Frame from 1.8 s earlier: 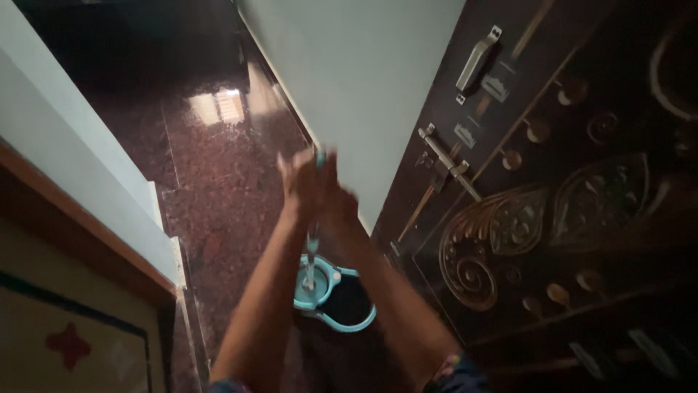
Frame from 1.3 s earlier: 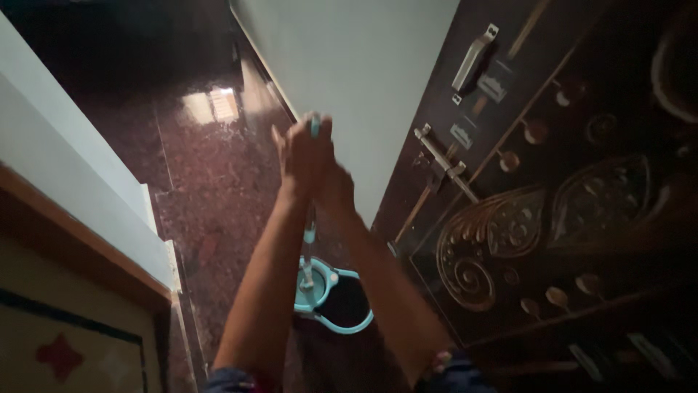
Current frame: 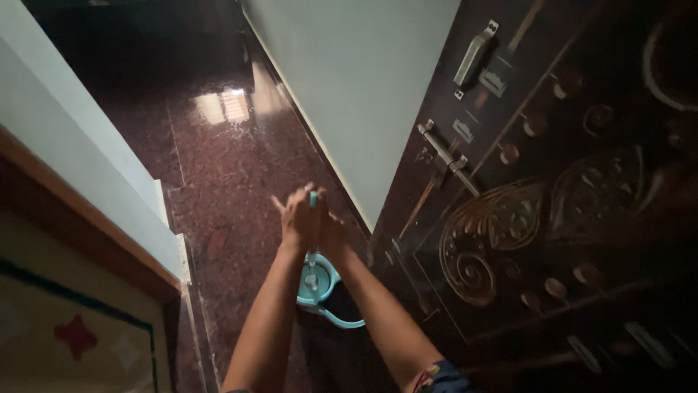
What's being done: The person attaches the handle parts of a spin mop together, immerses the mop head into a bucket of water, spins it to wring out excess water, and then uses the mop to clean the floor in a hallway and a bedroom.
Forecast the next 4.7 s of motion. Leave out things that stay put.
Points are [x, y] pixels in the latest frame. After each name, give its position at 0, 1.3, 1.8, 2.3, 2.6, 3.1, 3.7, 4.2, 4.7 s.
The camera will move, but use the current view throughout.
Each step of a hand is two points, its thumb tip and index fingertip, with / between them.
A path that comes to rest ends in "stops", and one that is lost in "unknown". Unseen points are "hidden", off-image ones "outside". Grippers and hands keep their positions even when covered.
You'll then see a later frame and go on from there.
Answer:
teal spin mop with steel handle: [312, 249] [321, 252] [319, 253] [320, 238] [324, 231] [321, 218] [324, 202] [305, 186] [295, 182]
left hand: [323, 190]/[313, 183] [336, 197]/[330, 194] [335, 195]/[327, 193] [348, 149]/[345, 161] [364, 93]/[361, 124] [337, 130]/[328, 111] [291, 256]/[286, 256] [311, 261]/[293, 256] [315, 243]/[300, 238]
right hand: [312, 222]/[322, 197] [319, 225]/[340, 197] [315, 221]/[336, 196] [317, 230]/[318, 216] [320, 235]/[322, 221] [317, 228]/[320, 216] [316, 200]/[326, 193] [285, 168]/[302, 152] [264, 172]/[286, 148]

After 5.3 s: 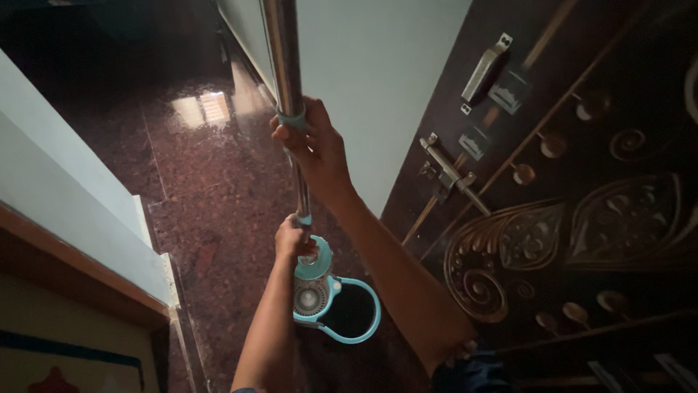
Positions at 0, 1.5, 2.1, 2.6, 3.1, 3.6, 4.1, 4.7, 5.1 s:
teal spin mop with steel handle: [294, 153] [272, 154] [287, 187] [278, 172] [243, 129] [227, 147] [243, 130] [224, 112] [214, 102]
left hand: [306, 231]/[302, 213] [291, 169]/[289, 170] outside [273, 77]/[266, 84] [270, 144]/[262, 152] [253, 155]/[245, 159] [250, 127]/[239, 123] [233, 114]/[225, 108] [225, 105]/[215, 98]
right hand: [281, 130]/[287, 102] [338, 178]/[342, 163] [370, 262]/[357, 264] [362, 210]/[365, 207] [269, 69]/[261, 58] [195, 98]/[196, 72] [225, 112]/[219, 96] [207, 97]/[205, 85] [198, 82]/[198, 74]

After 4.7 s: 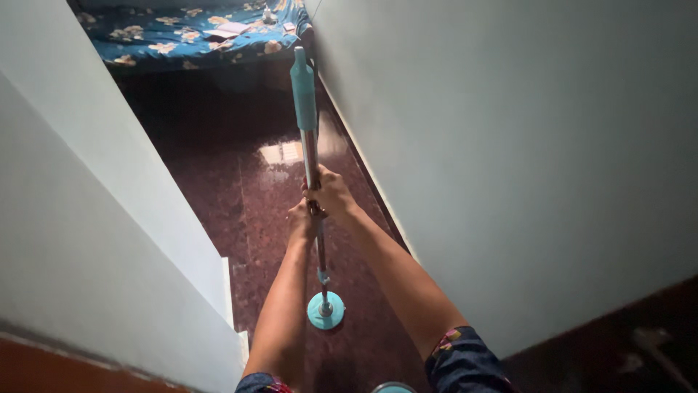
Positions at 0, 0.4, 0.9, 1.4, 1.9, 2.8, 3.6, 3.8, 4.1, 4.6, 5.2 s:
teal spin mop with steel handle: [316, 207] [307, 191] [314, 174] [316, 152] [311, 131] [318, 95] [319, 83] [315, 75] [307, 62] [300, 50] [298, 39]
left hand: [324, 209]/[317, 199] [318, 194]/[308, 185] [322, 179]/[314, 169] [321, 156]/[315, 146] [317, 136]/[312, 131] [320, 109]/[315, 103] [320, 62]/[319, 63] [316, 57]/[314, 58] [312, 52]/[307, 46] [304, 39]/[301, 35] [302, 28]/[298, 22]
right hand: [304, 191]/[306, 178] [297, 169]/[299, 161] [307, 156]/[309, 149] [309, 134]/[312, 128] [307, 115]/[309, 112] [311, 46]/[313, 41] [313, 45]/[315, 40] [308, 38]/[311, 33] [301, 28]/[303, 22] [296, 18]/[297, 13] [295, 7]/[295, 3]

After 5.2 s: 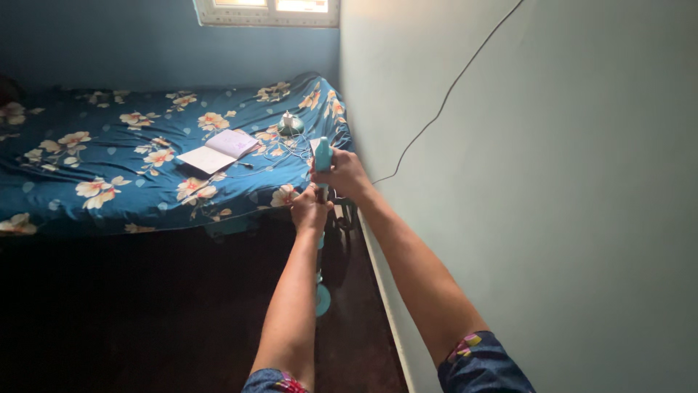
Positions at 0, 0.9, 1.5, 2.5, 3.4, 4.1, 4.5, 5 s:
teal spin mop with steel handle: [321, 240] [322, 190] [319, 175] [343, 177] [356, 181] [348, 174] [344, 183] [327, 171]
left hand: [332, 202]/[322, 188] [332, 174]/[320, 172] [325, 177]/[317, 175] [348, 163]/[341, 165] [365, 161]/[357, 162] [355, 167]/[347, 166] [354, 165]/[343, 163] [336, 170]/[323, 159]
right hand: [311, 178]/[313, 165] [306, 137]/[308, 129] [306, 147]/[311, 136] [326, 129]/[335, 119] [345, 117]/[359, 109] [338, 135]/[350, 120] [341, 118]/[350, 107] [318, 147]/[323, 136]

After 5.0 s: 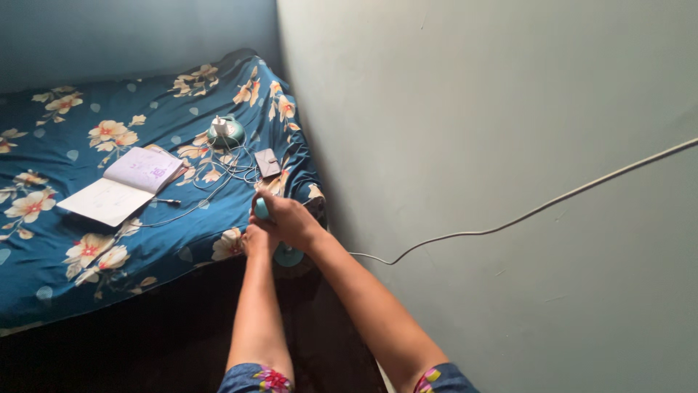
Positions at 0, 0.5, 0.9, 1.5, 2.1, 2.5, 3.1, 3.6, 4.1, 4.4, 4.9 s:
teal spin mop with steel handle: [273, 233] [268, 242] [249, 242] [240, 255] [223, 259] [220, 259] [222, 264] [228, 266] [254, 267] [289, 261] [280, 246]
left hand: [286, 216]/[265, 200] [278, 213]/[268, 209] [259, 215]/[250, 213] [249, 222]/[238, 223] [237, 226]/[230, 229] [239, 219]/[232, 229] [232, 221]/[233, 234] [244, 239]/[234, 239] [276, 242]/[261, 233] [301, 237]/[289, 234] [293, 231]/[286, 229]
right hand: [251, 220]/[257, 200] [237, 177]/[247, 157] [216, 187]/[224, 165] [208, 190]/[213, 179] [191, 198]/[193, 189] [188, 200]/[191, 191] [189, 211]/[192, 203] [190, 227]/[194, 216] [215, 215]/[226, 213] [242, 205]/[254, 203] [239, 217]/[254, 209]

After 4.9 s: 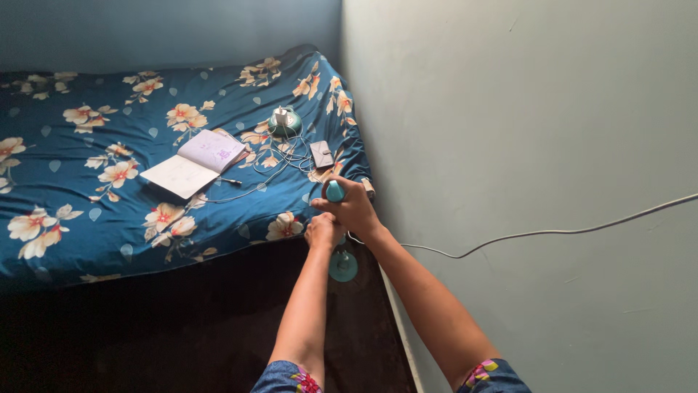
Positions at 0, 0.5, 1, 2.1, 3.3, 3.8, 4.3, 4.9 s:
teal spin mop with steel handle: [339, 235] [308, 227] [301, 235] [260, 232] [278, 242] [250, 232] [251, 225] [244, 231]
left hand: [348, 222]/[340, 220] [318, 215]/[312, 213] [315, 214]/[305, 209] [279, 216]/[266, 214] [292, 212]/[285, 212] [262, 217]/[254, 215] [268, 211]/[258, 214] [260, 215]/[250, 219]
right hand: [311, 203]/[324, 197] [286, 189]/[297, 185] [266, 169]/[280, 171] [240, 174]/[252, 175] [259, 154]/[265, 162] [221, 195]/[227, 194] [235, 183]/[236, 185] [222, 195]/[224, 195]

